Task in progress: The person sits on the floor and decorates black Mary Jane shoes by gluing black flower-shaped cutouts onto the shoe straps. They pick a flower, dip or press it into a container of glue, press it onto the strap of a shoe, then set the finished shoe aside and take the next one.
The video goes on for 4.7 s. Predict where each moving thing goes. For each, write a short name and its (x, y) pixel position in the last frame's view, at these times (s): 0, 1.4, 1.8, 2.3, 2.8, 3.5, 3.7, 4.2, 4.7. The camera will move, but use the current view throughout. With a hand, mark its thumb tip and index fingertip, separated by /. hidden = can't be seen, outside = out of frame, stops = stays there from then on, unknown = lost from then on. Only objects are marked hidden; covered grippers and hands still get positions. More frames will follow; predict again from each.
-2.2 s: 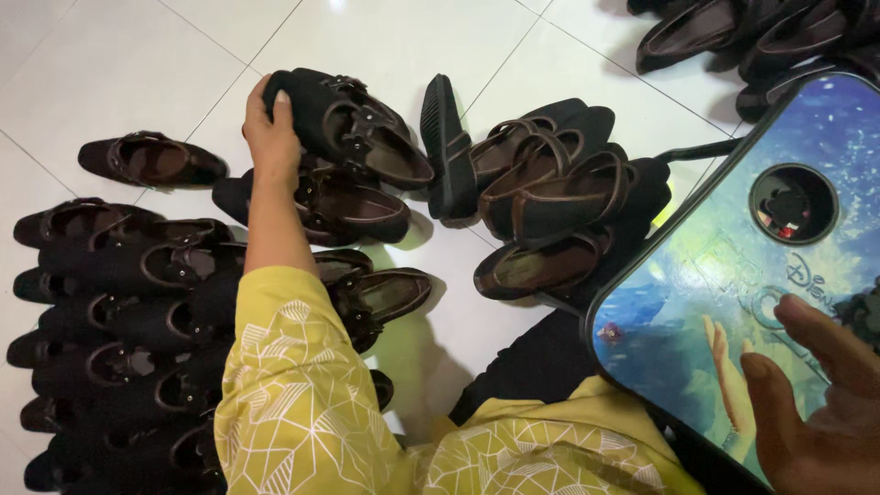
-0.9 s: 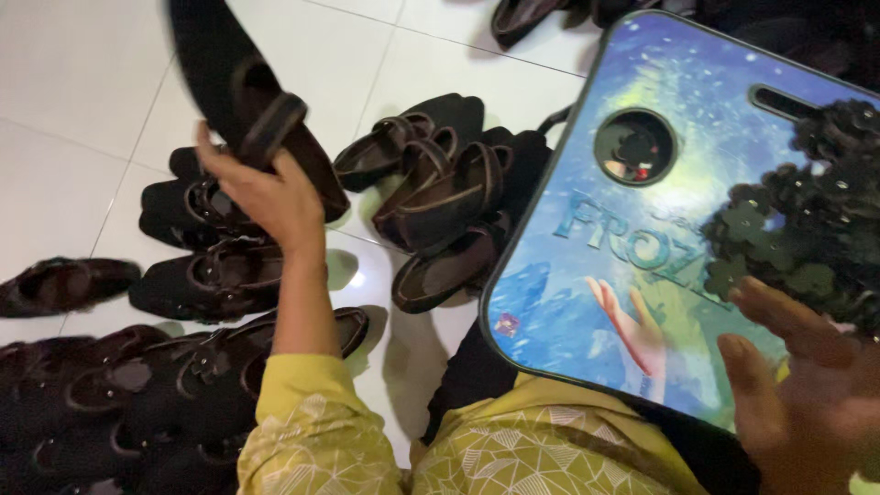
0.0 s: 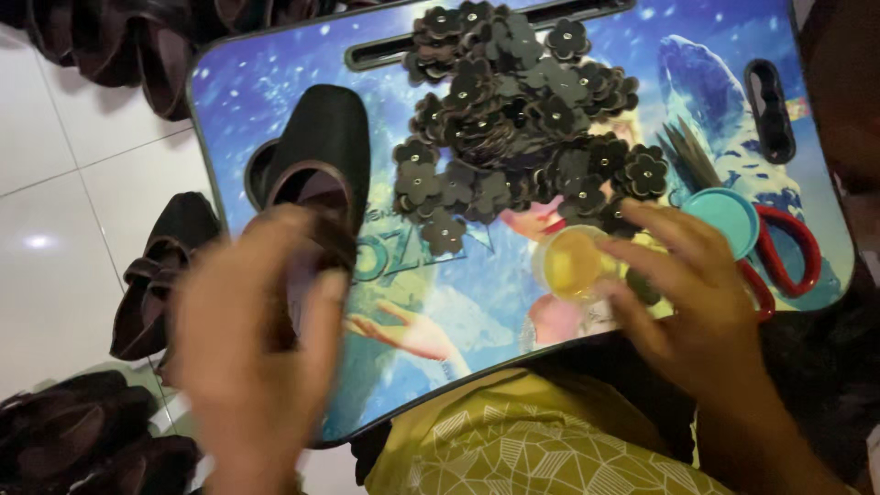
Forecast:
black Mary Jane shoe with brown trim: (314, 220) (303, 245) stops
black flower cutout: hidden (473, 245) (472, 257) (479, 294) (489, 299) (536, 317) (533, 323) (532, 327) (529, 332)
left hand: (329, 283)/(294, 231) (447, 251)/(452, 236) (441, 270)/(455, 257) (466, 308)/(451, 261) (477, 312)/(469, 270) (512, 337)/(501, 273) (508, 337)/(489, 268) (508, 337)/(485, 265) (497, 342)/(479, 263)
right hand: (610, 285)/(611, 240) (576, 313)/(585, 266) (566, 319)/(578, 270) (541, 326)/(562, 271) (562, 343)/(591, 303) (572, 350)/(543, 326) (583, 339)/(557, 320) (577, 344)/(548, 318) (598, 337)/(571, 321)

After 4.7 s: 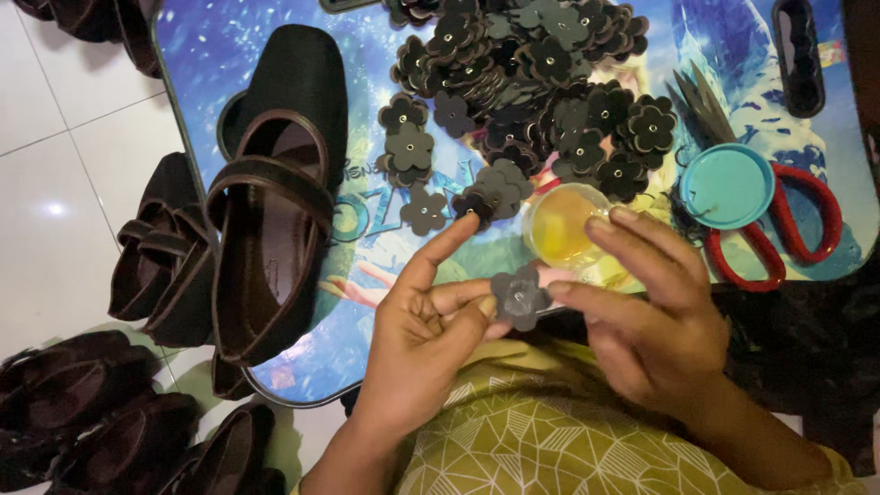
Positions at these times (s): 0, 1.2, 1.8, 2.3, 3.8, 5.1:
black Mary Jane shoe with brown trim: (275, 197) (303, 242) (303, 258) (309, 254) (186, 233) (255, 166)
black flower cutout: (520, 297) (345, 302) (339, 310) (337, 294) (223, 225) (235, 99)
left hand: (485, 307)/(470, 224) (316, 313)/(300, 290) (337, 337)/(324, 294) (324, 313)/(320, 300) (211, 313)/(228, 243) (453, 231)/(448, 208)
right hand: (593, 303)/(563, 285) (369, 299)/(320, 184) (357, 303)/(300, 192) (355, 301)/(298, 200) (620, 264)/(736, 166) (566, 303)/(590, 259)

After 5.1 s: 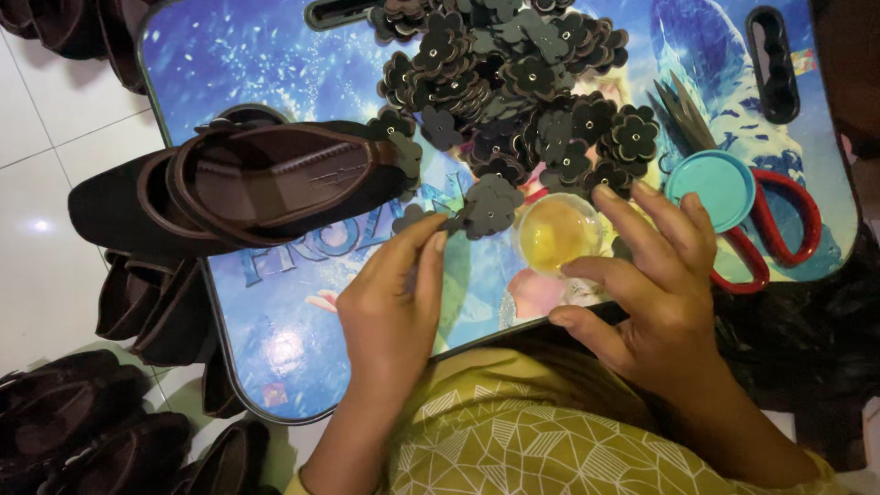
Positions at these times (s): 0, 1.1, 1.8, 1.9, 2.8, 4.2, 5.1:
black Mary Jane shoe with brown trim: (241, 186) (241, 186) (241, 186) (241, 186) (241, 186) (278, 310) (304, 318)
black flower cutout: (454, 223) (500, 292) (499, 303) (497, 298) (443, 280) (344, 310) (362, 339)
left hand: (440, 244)/(434, 222) (472, 307)/(447, 232) (470, 311)/(443, 235) (466, 311)/(439, 234) (276, 251)/(201, 215) (360, 335)/(323, 325) (372, 350)/(340, 353)
right hand: (553, 312)/(575, 268) (532, 320)/(508, 304) (539, 312)/(509, 286) (532, 322)/(501, 299) (479, 271)/(479, 218) (392, 304)/(341, 220) (416, 330)/(377, 240)

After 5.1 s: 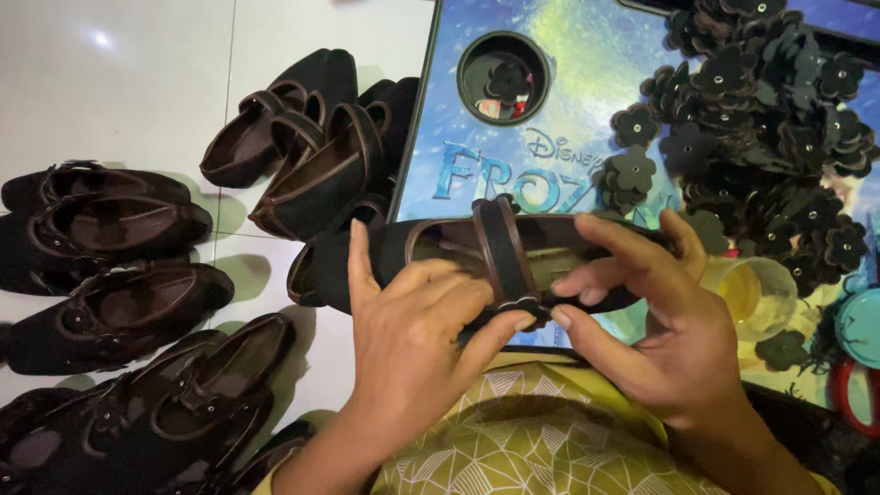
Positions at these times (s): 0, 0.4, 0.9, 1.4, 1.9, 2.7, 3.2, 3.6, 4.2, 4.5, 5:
black Mary Jane shoe with brown trim: (488, 261) (493, 266) (465, 235) (414, 170) (457, 181) stops
black flower cutout: hidden hidden (468, 179) (384, 114) (453, 131) (464, 128) stops
black flower cutout: (520, 307) (520, 324) (491, 288) (433, 228) (502, 235) (517, 243) stops
black flower cutout: (631, 170) (631, 170) (631, 170) (631, 170) (605, 307) (570, 305) (549, 304) (561, 299) (619, 332) (614, 335) (613, 339)
left hand: (522, 320)/(487, 309) (513, 328)/(482, 330) (493, 293)/(468, 281) (437, 234)/(410, 224) (500, 239)/(465, 234) (563, 339)/(592, 312) (550, 308)/(558, 271) (556, 313)/(555, 256) (600, 350)/(607, 273) (597, 349)/(597, 262) (588, 353)/(588, 259)
right hand: (563, 323)/(586, 225) (579, 356)/(618, 263) (687, 299)/(776, 238) (590, 269)/(642, 191) (628, 326)/(735, 234) (685, 340)/(755, 295) (659, 337)/(705, 302) (675, 355)/(721, 345) (647, 375)/(643, 340) (662, 374)/(654, 342) (654, 370)/(647, 342)

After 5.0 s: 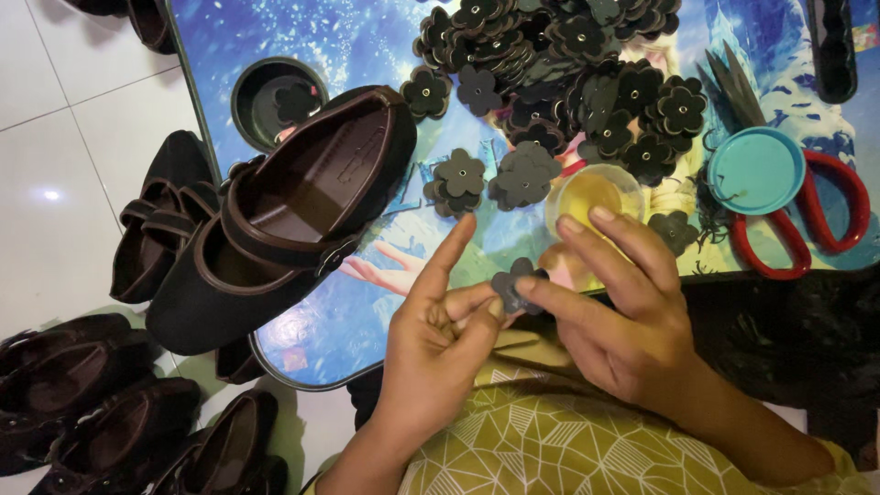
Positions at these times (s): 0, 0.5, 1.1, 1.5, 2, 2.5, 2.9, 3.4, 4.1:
black Mary Jane shoe with brown trim: (286, 217) (286, 217) (286, 217) (286, 217) (290, 206) (290, 207) (293, 204) stops
black flower cutout: (246, 168) (246, 168) (246, 168) (246, 168) (245, 153) stops
black flower cutout: (335, 256) (335, 256) (335, 256) (335, 256) (334, 248) (332, 240) (335, 237) stops
black flower cutout: (520, 286) (525, 289) (495, 293) (441, 284) (313, 238) (285, 222) (297, 216) (304, 213) (305, 211)
left hand: (495, 313)/(463, 222) (500, 310)/(470, 222) (467, 313)/(441, 224) (380, 286)/(350, 265) (284, 220)/(287, 212) (234, 188)/(302, 192) (312, 216)/(305, 179) stops
right hand: (561, 301)/(528, 284) (554, 316)/(522, 294) (547, 299)/(546, 283) (493, 264)/(500, 193) (368, 207)/(319, 103) (323, 180)/(233, 75) (331, 180)/(241, 66) (335, 182)/(260, 68) (344, 180)/(276, 69)

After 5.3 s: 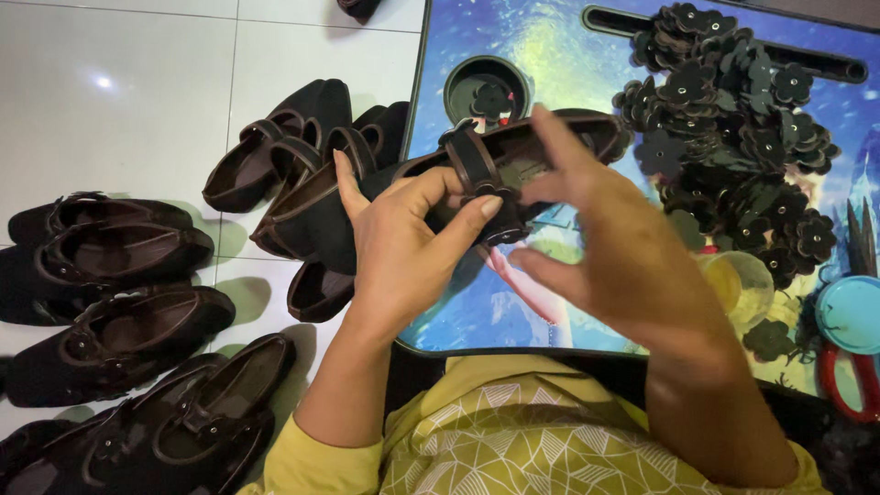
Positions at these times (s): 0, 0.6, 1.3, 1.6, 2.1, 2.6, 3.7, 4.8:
black Mary Jane shoe with brown trim: (465, 186) (467, 183) (466, 184) (462, 189) (448, 198) stops
black flower cutout: (498, 206) (498, 193) (497, 203) (487, 212) (465, 220) stops
black flower cutout: (616, 216) (616, 216) (616, 216) (616, 216) (615, 220) (621, 229) (661, 320) (645, 327)
left hand: (494, 204)/(479, 197) (497, 187)/(469, 196) (498, 200)/(468, 209) (485, 212)/(452, 204) (600, 256)/(611, 219) (603, 238)/(600, 221) (631, 334)/(633, 264) (609, 321)/(611, 254)
right hand: (513, 245)/(540, 105) (497, 241)/(512, 91) (492, 249)/(547, 100) (598, 292)/(730, 180) (662, 344)/(705, 304) (661, 349)/(704, 311) (696, 370)/(693, 340) (673, 364)/(669, 328)

